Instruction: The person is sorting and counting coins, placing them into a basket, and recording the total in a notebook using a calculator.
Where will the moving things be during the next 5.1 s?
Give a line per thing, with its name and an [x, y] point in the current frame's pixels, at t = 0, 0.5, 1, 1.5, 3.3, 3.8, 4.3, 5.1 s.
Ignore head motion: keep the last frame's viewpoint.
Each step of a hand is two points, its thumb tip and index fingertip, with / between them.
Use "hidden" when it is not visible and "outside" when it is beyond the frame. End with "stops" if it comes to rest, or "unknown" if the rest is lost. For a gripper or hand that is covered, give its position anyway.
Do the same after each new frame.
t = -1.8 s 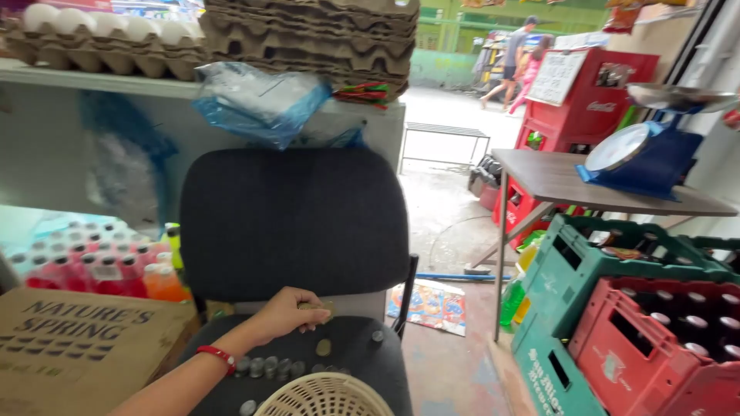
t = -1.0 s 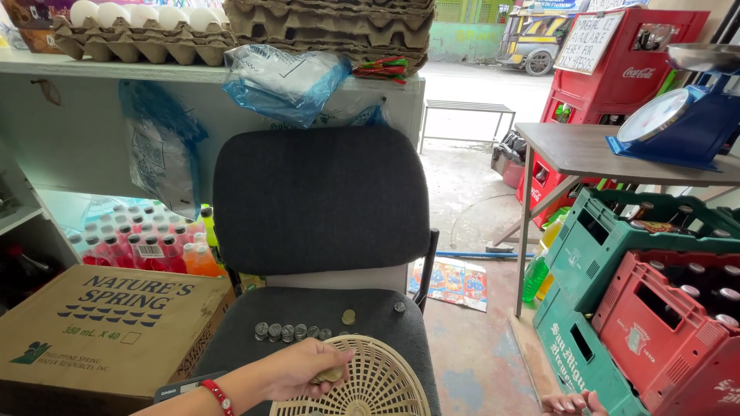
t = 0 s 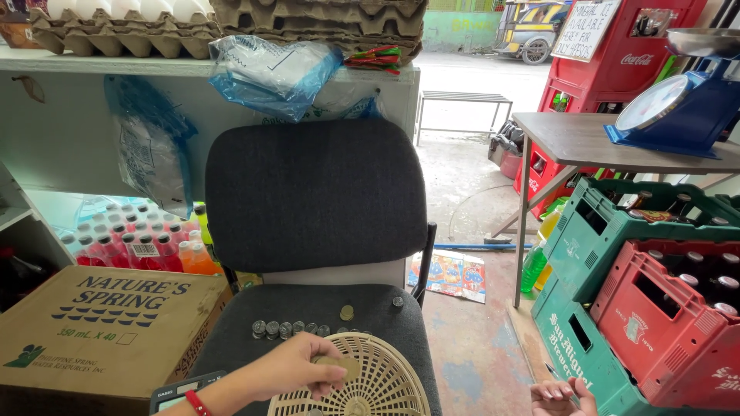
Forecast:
handful of gold coins: [333, 367] [325, 355] [329, 386] hidden hidden hidden hidden hidden
left hand: [347, 372]/[348, 376] [334, 355]/[350, 345] [350, 388]/[338, 406] [349, 404]/[334, 406] [342, 325]/[351, 302] [345, 330]/[348, 318] [356, 312]/[348, 318] [392, 390]/[342, 384]

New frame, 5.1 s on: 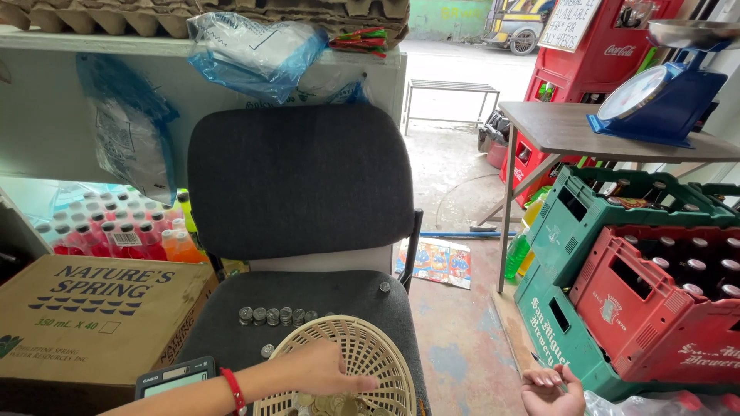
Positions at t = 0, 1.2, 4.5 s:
white ballpoint pen: hidden [544, 367] [524, 368]
stack of silver coins: [245, 315] [245, 315] [268, 368]
left hand: [377, 382]/[326, 378] [301, 279]/[281, 291] [310, 369]/[290, 376]
right hand: [563, 363]/[562, 369] [566, 368]/[565, 371] [536, 364]/[534, 375]

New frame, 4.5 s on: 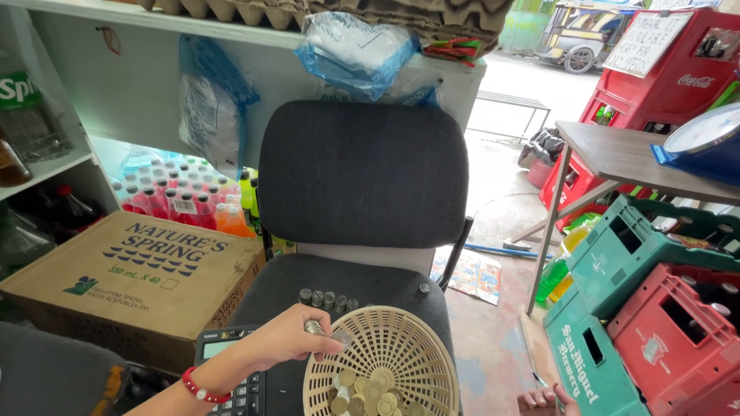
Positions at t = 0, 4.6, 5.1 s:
white ballpoint pen: [543, 386] outside outside
right hand: [557, 384]/[553, 394] outside outside

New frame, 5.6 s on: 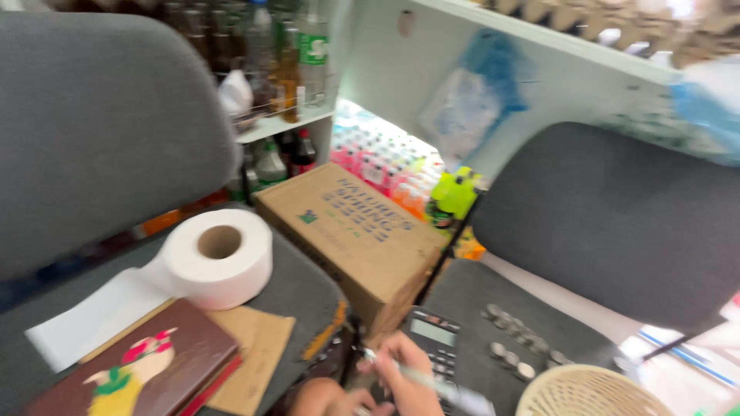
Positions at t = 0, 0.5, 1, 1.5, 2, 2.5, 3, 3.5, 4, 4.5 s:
white ballpoint pen: [425, 380] outside outside outside outside outside outside outside outside outside
stack of silver coins: hidden [471, 396] outside outside outside outside outside hidden hidden hidden
stack of silver coins: [490, 312] [490, 312] [490, 312] [490, 312] [490, 312] [490, 312] [490, 312] [490, 312] [469, 313] hidden
left hand: [388, 403]/[377, 410] [481, 389]/[480, 391] outside outside outside outside outside [597, 398]/[615, 404] [467, 320]/[470, 309] [470, 293]/[467, 297]
right hand: [374, 356]/[385, 365] outside outside outside outside outside outside outside outside outside

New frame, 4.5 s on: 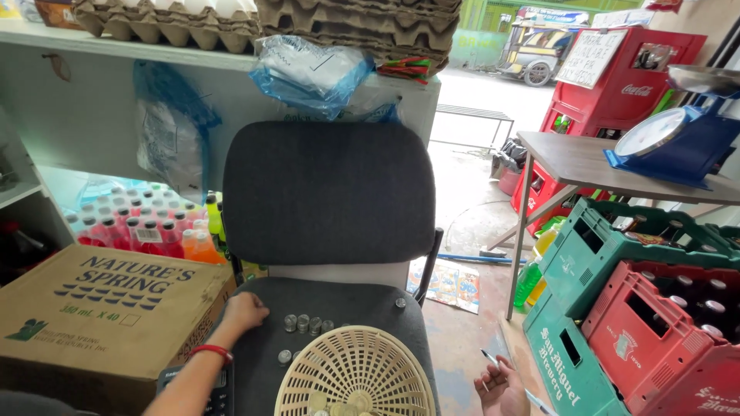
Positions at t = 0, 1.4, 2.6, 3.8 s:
left hand: [263, 310]/[263, 316] [353, 369]/[360, 381] [358, 380]/[366, 378] [304, 300]/[307, 271]

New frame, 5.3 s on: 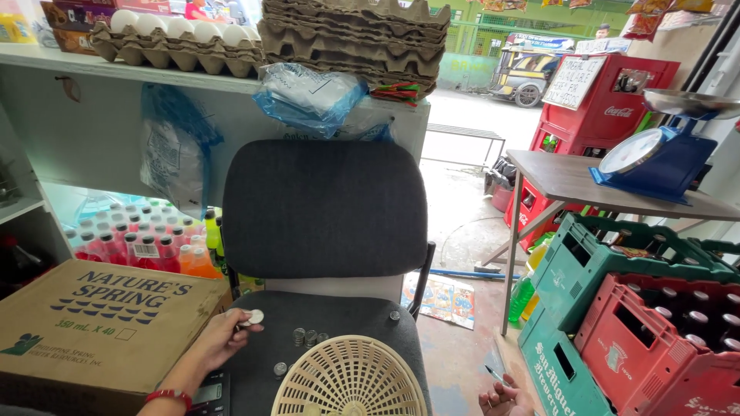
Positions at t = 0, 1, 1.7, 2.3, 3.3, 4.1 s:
white ballpoint pen: [506, 385] [521, 399] stops
stack of silver coins: [251, 318] [338, 382] [331, 382] [332, 367] [327, 374] [329, 355]
left hand: [250, 314]/[255, 316] [353, 385]/[352, 379] [341, 365]/[347, 375] [358, 375]/[344, 387] [347, 381]/[352, 388] [342, 356]/[354, 365]

